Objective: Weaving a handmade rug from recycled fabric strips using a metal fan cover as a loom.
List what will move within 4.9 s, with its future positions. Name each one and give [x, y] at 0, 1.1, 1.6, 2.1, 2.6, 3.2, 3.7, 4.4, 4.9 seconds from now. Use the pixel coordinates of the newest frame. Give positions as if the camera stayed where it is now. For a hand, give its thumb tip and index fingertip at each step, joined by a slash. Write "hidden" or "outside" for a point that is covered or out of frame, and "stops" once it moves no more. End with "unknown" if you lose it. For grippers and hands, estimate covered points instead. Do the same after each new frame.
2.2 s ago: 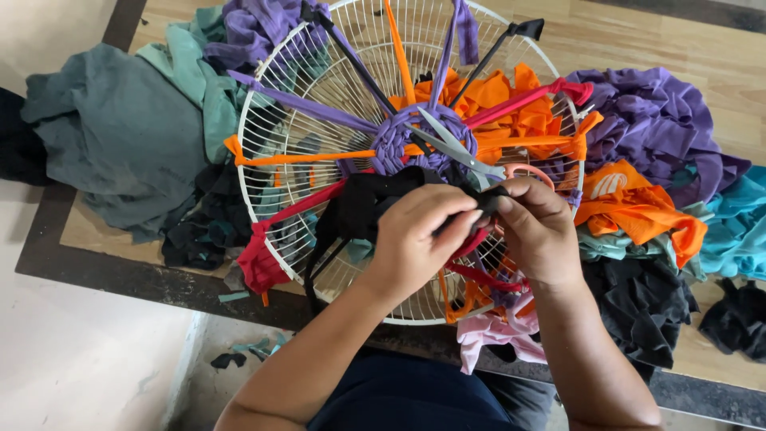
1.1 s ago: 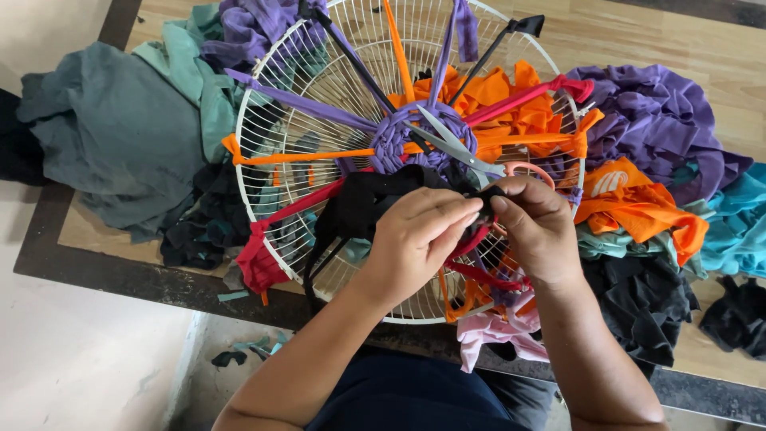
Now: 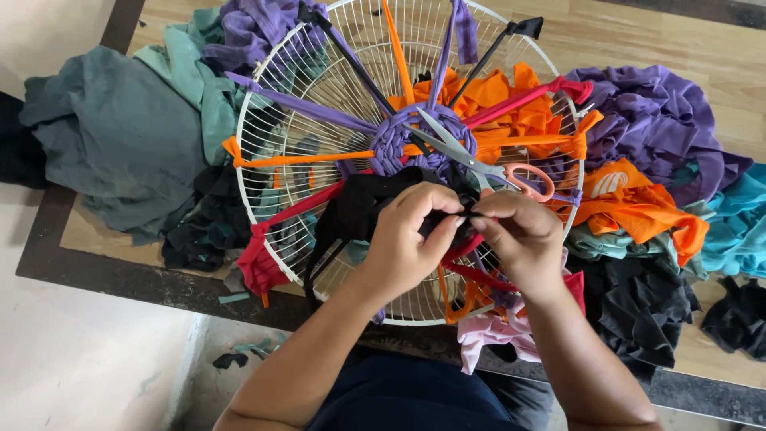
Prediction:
black fabric strip: [383, 194] [397, 188] stops
left hand: [460, 220]/[452, 209] [454, 259]/[463, 245] [460, 233]/[465, 222] [466, 237]/[462, 227] [463, 230]/[458, 218] [458, 239]/[467, 232] [453, 244]/[458, 236] [457, 232]/[459, 222] [462, 249]/[465, 237]
right hand: [476, 222]/[481, 217] [480, 248]/[475, 241] [483, 239]/[482, 229] [488, 228]/[482, 220] [480, 236]/[483, 235] [483, 236]/[479, 227] [476, 243]/[475, 228] [468, 242]/[477, 238] [512, 216]/[502, 218]

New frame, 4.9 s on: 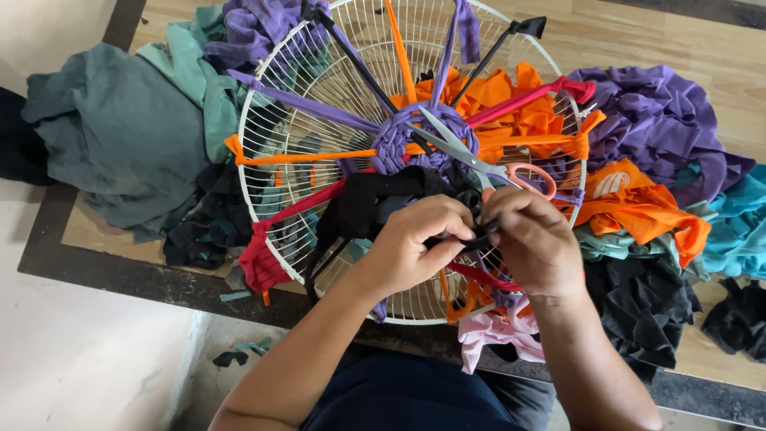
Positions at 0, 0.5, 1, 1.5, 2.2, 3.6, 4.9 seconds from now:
left hand: [461, 249]/[464, 237] [474, 245]/[482, 231] [462, 246]/[467, 237] [479, 230]/[450, 235] [489, 229]/[462, 235] [500, 244]/[474, 238] [469, 224]/[453, 220]
right hand: [511, 216]/[502, 218] [510, 203]/[505, 201] [505, 207]/[506, 192] [473, 233]/[489, 226] [500, 225]/[509, 219] [516, 221]/[529, 221] [464, 240]/[471, 215]

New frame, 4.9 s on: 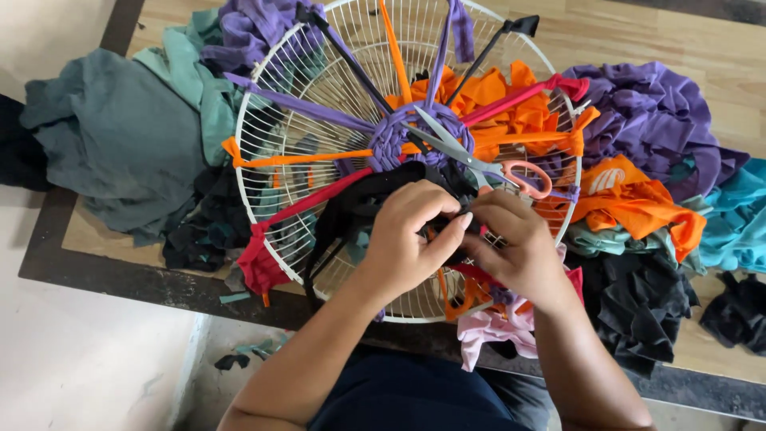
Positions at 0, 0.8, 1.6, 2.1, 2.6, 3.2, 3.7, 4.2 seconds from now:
black fabric strip: [395, 180] [465, 213] [479, 206] [497, 224] [491, 219] [513, 192] [487, 214] [495, 222]
left hand: [467, 221]/[451, 217] [458, 209]/[448, 203] [473, 214]/[458, 202] [478, 213]/[470, 211] [486, 227]/[475, 217] [412, 173]/[408, 193] [478, 208]/[461, 212] [480, 232]/[473, 223]
right hand: [462, 237]/[469, 212] [483, 237]/[485, 209] [488, 221]/[499, 210] [532, 227]/[523, 226] [490, 237]/[494, 223] [604, 208]/[596, 210] [477, 236]/[497, 208] [522, 218]/[521, 206]

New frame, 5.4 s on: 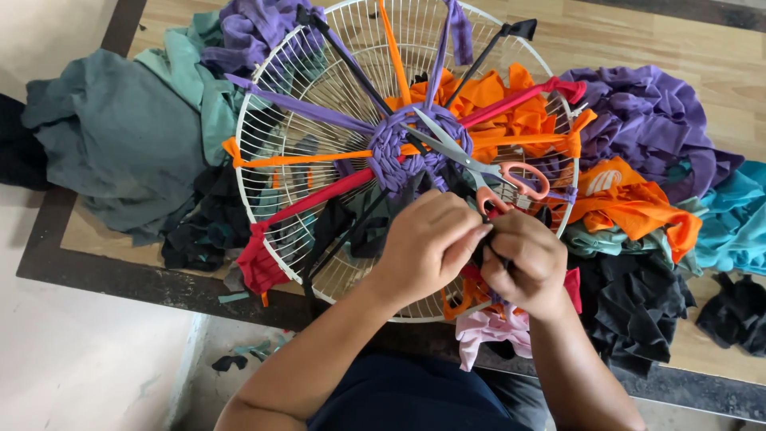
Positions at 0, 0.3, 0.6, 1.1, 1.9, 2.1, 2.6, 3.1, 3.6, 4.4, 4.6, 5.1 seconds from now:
black fabric strip: [483, 239] [480, 243] [487, 241] [478, 244] [495, 228] [490, 221] [477, 209] [486, 179] [479, 216] [487, 211] [481, 190] [464, 199]
left hand: [486, 231]/[476, 226] [463, 222]/[454, 224] [474, 232]/[458, 219] [465, 220]/[451, 218] [466, 236]/[459, 226] [449, 235]/[444, 225] [417, 222]/[407, 219] [406, 168]/[415, 176] [491, 233]/[477, 173] [487, 229]/[466, 196] [461, 193]/[452, 197] [431, 176]/[416, 185]
right hand: [486, 248]/[496, 241] [485, 252]/[495, 250] [475, 239]/[485, 223] [485, 249]/[481, 231] [514, 217]/[513, 201] [516, 218]/[515, 204] [535, 194]/[538, 188] [543, 211]/[536, 189] [515, 209]/[501, 187] [527, 213]/[504, 185] [515, 207]/[501, 181] [501, 203]/[495, 207]

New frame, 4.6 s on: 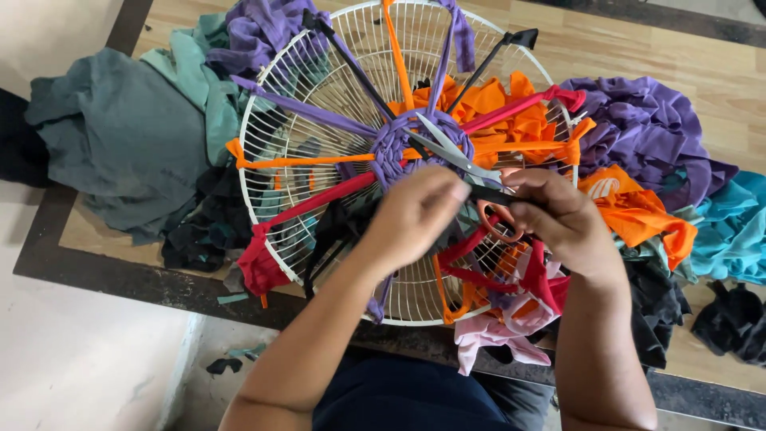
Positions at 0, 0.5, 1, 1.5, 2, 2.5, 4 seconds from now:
black fabric strip: [485, 194] [469, 202] [442, 191] [453, 194] [450, 200] [449, 191] [445, 179]
scissors with peach handles: [475, 170] [475, 170] [475, 170] [475, 170] [475, 170] [475, 170] [507, 165]
left hand: [466, 197]/[457, 200] [438, 178]/[422, 187] [472, 209]/[483, 204] [471, 228]/[477, 202] [446, 216]/[459, 174] [459, 205]/[452, 148] [439, 167]/[447, 163]
right hand: [518, 211]/[505, 186] [505, 207]/[498, 211] [497, 233]/[485, 217] [503, 224]/[505, 204] [523, 196]/[516, 193] [497, 215]/[489, 182] [507, 199]/[522, 166]

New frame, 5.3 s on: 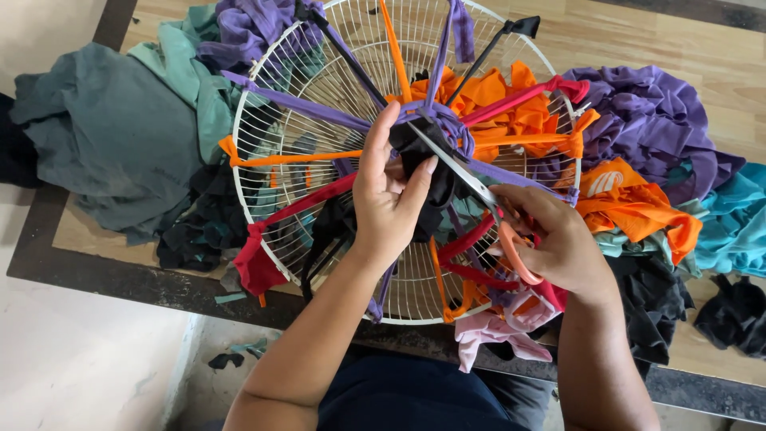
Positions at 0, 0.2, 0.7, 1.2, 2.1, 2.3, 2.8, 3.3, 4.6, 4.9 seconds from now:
black fabric strip: [433, 174] [437, 174] [434, 173] [431, 171] [423, 166] [420, 162] [426, 161] [427, 161] [449, 156] [467, 199]
scissors with peach handles: [481, 192] [485, 189] [483, 191] [477, 197] [480, 197] [479, 198] [479, 200] [475, 202] [530, 170] [503, 163]
left hand: [432, 163]/[395, 105] [435, 165]/[401, 106] [430, 162]/[406, 111] [426, 155]/[407, 118] [444, 168]/[427, 125] [438, 163]/[417, 116] [445, 170]/[424, 128] [442, 172]/[404, 127] [456, 184]/[432, 115] [466, 218]/[471, 138]
right hand: [492, 247]/[498, 191] [490, 244]/[502, 187] [490, 242]/[501, 191] [483, 236]/[492, 194] [486, 241]/[494, 192] [481, 245]/[494, 196] [485, 242]/[493, 198] [474, 245]/[488, 198] [515, 204]/[528, 171] [504, 194]/[518, 171]

